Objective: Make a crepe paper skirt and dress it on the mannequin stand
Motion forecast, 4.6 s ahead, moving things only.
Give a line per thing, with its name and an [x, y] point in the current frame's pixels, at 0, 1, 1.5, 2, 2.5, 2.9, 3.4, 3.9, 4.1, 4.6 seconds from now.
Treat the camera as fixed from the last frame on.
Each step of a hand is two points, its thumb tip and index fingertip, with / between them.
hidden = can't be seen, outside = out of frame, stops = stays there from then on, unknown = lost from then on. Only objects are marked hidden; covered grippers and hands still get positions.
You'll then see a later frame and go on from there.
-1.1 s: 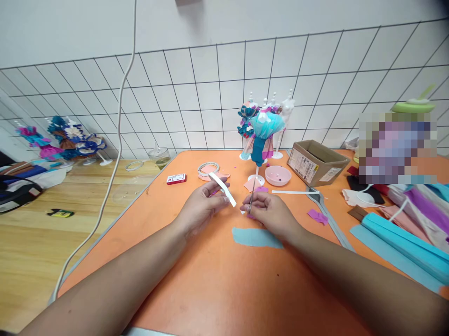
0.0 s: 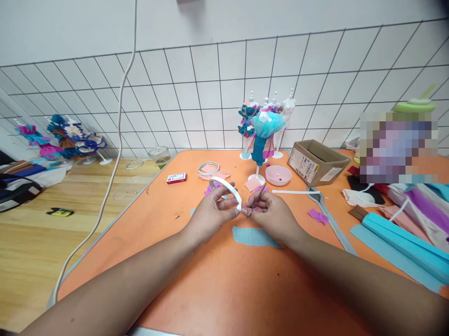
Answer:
white double-sided tape roll: [225, 191] [218, 184] [216, 182] [215, 182] [215, 183] [215, 183] [215, 183] [217, 183] [217, 182] [223, 187]
small metal scissors: [256, 200] [248, 213] [244, 220] [241, 219] [242, 219] [243, 218] [243, 216] [245, 215] [250, 201] [258, 201]
left hand: [245, 210]/[239, 186] [234, 200]/[231, 176] [233, 200]/[231, 177] [236, 201]/[228, 176] [238, 204]/[227, 173] [238, 204]/[228, 173] [238, 202]/[227, 172] [236, 200]/[223, 168] [237, 201]/[225, 168] [245, 210]/[232, 174]
right hand: [241, 211]/[249, 206] [240, 219]/[236, 227] [234, 229]/[238, 239] [234, 230]/[239, 237] [236, 229]/[239, 233] [237, 227]/[238, 231] [238, 225]/[239, 231] [239, 224]/[239, 225] [244, 212]/[244, 213] [244, 210]/[254, 207]

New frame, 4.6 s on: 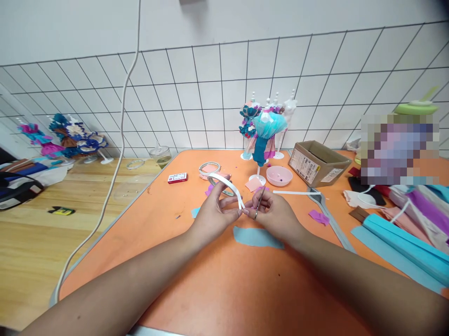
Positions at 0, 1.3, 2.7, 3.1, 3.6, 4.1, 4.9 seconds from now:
white double-sided tape roll: [224, 187] [217, 180] [221, 184] [221, 183] [221, 183] [220, 184] [224, 185]
small metal scissors: [259, 202] [246, 224] [246, 218] [246, 220] [247, 218] [246, 221] [251, 220]
left hand: [246, 210]/[233, 175] [238, 201]/[224, 167] [243, 209]/[228, 171] [243, 208]/[228, 171] [243, 207]/[228, 171] [243, 209]/[227, 171] [239, 200]/[228, 170]
right hand: [245, 210]/[255, 208] [239, 236]/[245, 239] [237, 228]/[246, 231] [237, 229]/[248, 233] [238, 228]/[246, 233] [236, 228]/[245, 234] [240, 230]/[241, 228]

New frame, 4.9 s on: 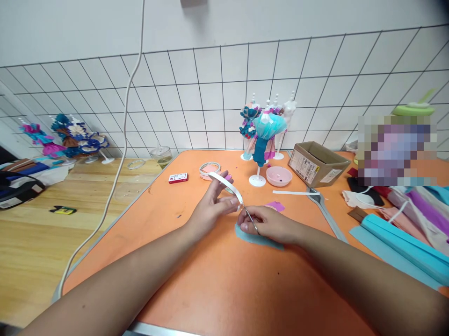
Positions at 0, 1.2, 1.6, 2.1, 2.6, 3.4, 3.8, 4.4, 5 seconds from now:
white double-sided tape roll: [224, 185] [222, 189] [225, 189] [215, 181] [218, 181] [219, 184] [219, 184] [220, 185] [215, 189]
small metal scissors: [251, 219] [258, 201] [257, 201] [256, 213] [250, 224] [246, 222] [246, 223] stops
left hand: [240, 200]/[229, 170] [244, 206]/[231, 174] [247, 210]/[231, 174] [239, 201]/[221, 167] [240, 209]/[226, 169] [243, 213]/[228, 169] [243, 212]/[228, 168] [243, 210]/[227, 168] [236, 196]/[219, 166]
right hand: [241, 229]/[241, 227] [244, 210]/[256, 205] [249, 207]/[253, 208] [243, 220]/[248, 224] [239, 236]/[250, 243] [235, 232]/[245, 238] [235, 232]/[243, 237] [235, 232]/[243, 235] [236, 236]/[241, 240]

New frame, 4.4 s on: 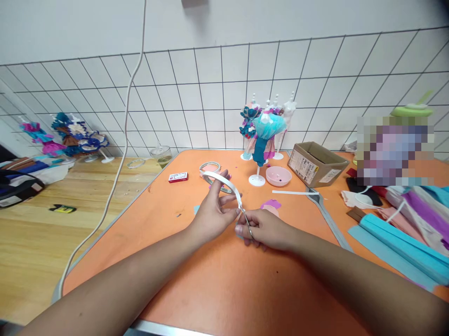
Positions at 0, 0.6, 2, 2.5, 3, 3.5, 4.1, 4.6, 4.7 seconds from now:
white double-sided tape roll: [220, 184] [215, 189] [216, 191] [216, 191] [219, 193] [220, 192] [210, 186] stops
small metal scissors: [248, 224] [246, 225] [256, 206] [255, 205] [254, 208] [254, 209] [269, 197] [250, 224] [250, 224]
left hand: [242, 209]/[226, 168] [236, 195]/[219, 166] [244, 211]/[224, 168] [239, 213]/[228, 169] [241, 219]/[229, 173] [242, 210]/[229, 171] [236, 203]/[220, 165] stops
right hand: [235, 231]/[242, 234] [235, 235]/[240, 239] [240, 212]/[242, 210] [243, 215]/[241, 214] [244, 216]/[240, 215] [245, 211]/[244, 206] [250, 203]/[251, 207] [240, 236]/[249, 249] [240, 234]/[249, 248]

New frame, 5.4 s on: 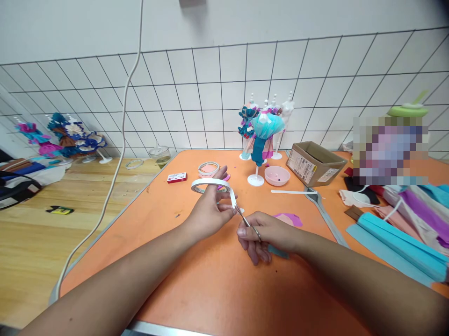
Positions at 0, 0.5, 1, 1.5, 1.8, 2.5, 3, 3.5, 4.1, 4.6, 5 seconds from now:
left hand: [237, 209]/[225, 165] [240, 212]/[226, 168] [240, 207]/[221, 166] [240, 206]/[219, 165] [241, 205]/[219, 163] [238, 208]/[217, 164] [239, 209]/[217, 165] [236, 210]/[221, 165] [231, 200]/[213, 158] [239, 207]/[220, 161] [243, 212]/[224, 163]
right hand: [234, 235]/[247, 247] [230, 234]/[240, 240] [232, 233]/[245, 235] [233, 232]/[244, 235] [234, 231]/[241, 237] [232, 235]/[240, 233] [239, 238]/[245, 232] [240, 240]/[244, 235] [254, 238]/[255, 257] [235, 238]/[247, 246] [234, 235]/[243, 238]

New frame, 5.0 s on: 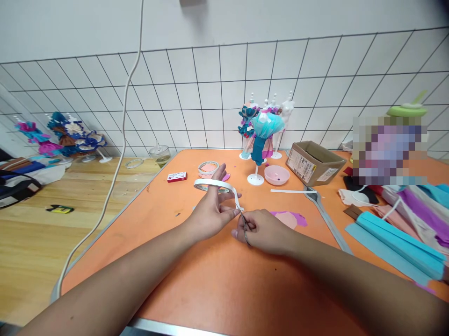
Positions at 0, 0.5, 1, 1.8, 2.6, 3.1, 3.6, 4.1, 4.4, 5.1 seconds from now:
white double-sided tape roll: [213, 187] [213, 187] [212, 187] [216, 183] [223, 189] [208, 181] [218, 192] [223, 191] [220, 188] [226, 191]
small metal scissors: [244, 222] [244, 220] [244, 221] [247, 227] [249, 231] [259, 215] [254, 199] stops
left hand: [242, 210]/[224, 162] [242, 209]/[223, 162] [241, 209]/[223, 162] [242, 212]/[225, 164] [232, 215]/[230, 174] [228, 198]/[215, 159] [244, 221]/[235, 171] [239, 198]/[239, 201] [238, 194]/[237, 200] [241, 208]/[236, 190]
right hand: [233, 233]/[243, 237] [234, 232]/[241, 238] [233, 232]/[241, 238] [242, 246]/[248, 237] [253, 233]/[249, 220] [250, 210]/[248, 209] [244, 210]/[243, 209] [243, 213]/[243, 215] [241, 213]/[243, 214] [239, 211]/[239, 212]

